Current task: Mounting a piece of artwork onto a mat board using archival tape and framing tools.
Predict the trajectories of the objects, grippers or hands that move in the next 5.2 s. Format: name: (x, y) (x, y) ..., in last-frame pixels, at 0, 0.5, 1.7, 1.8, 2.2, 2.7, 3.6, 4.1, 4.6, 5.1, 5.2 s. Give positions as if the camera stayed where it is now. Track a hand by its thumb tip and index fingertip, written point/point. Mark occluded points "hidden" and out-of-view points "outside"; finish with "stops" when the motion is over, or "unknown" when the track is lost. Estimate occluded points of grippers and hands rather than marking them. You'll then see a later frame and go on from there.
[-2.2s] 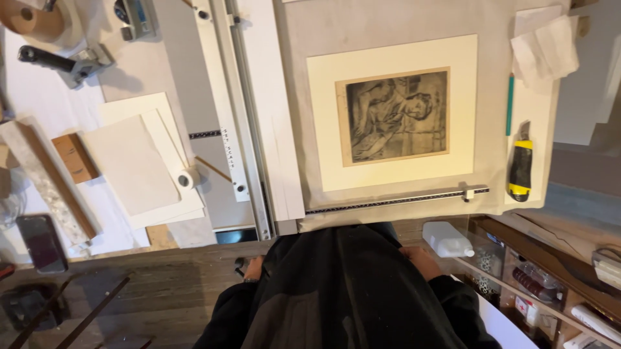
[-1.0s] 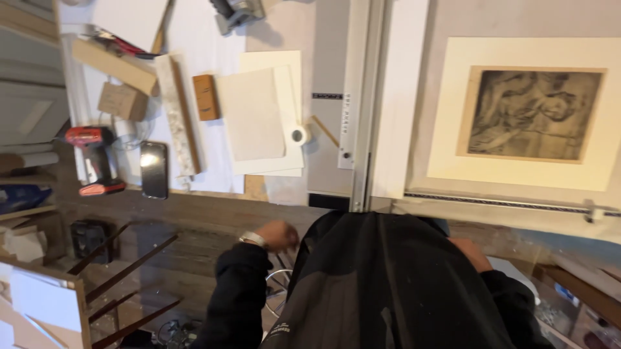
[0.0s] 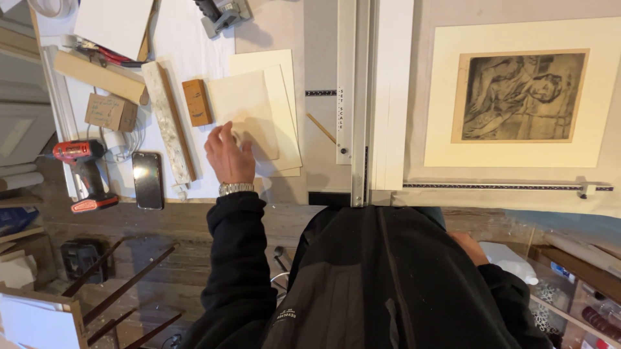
stack of cream paper and card sheets: (254, 111) (253, 102) (240, 119) stops
whitish wooden frame moulding piece: (168, 122) (168, 122) (175, 120) (175, 119) (177, 113) (172, 115) (238, 120) stops
hinged metal mat cutter guide rail: (363, 102) (363, 102) (363, 102) (363, 102) (363, 102) (363, 102) (363, 102) (363, 102) (363, 102) (389, 96) (391, 95)
left hand: (251, 140)/(232, 122) (299, 124)/(283, 99) (207, 176)/(178, 169) (204, 177)/(177, 167) (196, 174)/(173, 163) (190, 177)/(167, 167) (420, 195)/(425, 186) (439, 192)/(444, 182) (439, 189)/(462, 178) (408, 163)/(390, 139) (406, 159)/(390, 135)
right hand: (444, 243)/(441, 238) (450, 247)/(445, 241) (456, 243)/(452, 237) (458, 243)/(453, 239) (454, 248)/(453, 244) (448, 240)/(450, 251) (550, 220)/(559, 220) (540, 198)/(540, 186) (543, 196)/(537, 186) (534, 194)/(531, 184) (534, 193)/(531, 183)

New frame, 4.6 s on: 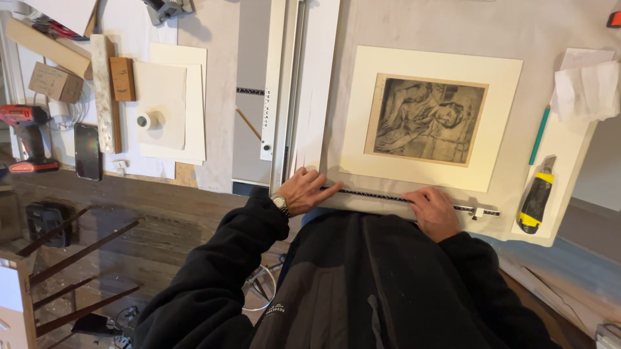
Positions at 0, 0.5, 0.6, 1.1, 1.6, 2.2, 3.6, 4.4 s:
hinged metal mat cutter guide rail: (289, 95) (293, 95) (293, 94) (225, 93) (193, 124) stops
long white mat board strips: (316, 85) (316, 85) (316, 85) (316, 85) (316, 85) (310, 104) (307, 107) (298, 101)
left hand: (323, 190)/(342, 182) (291, 160)/(272, 134) (290, 157)/(271, 130) (234, 152)/(213, 126) (236, 161)/(237, 147) (305, 186)/(322, 174) (315, 185)/(314, 155) (321, 153)/(318, 122)
right hand: (412, 206)/(405, 196) (403, 204)/(401, 194) (402, 203)/(400, 193) (400, 202)/(397, 192) (400, 202)/(397, 193) (398, 202)/(396, 193) stops

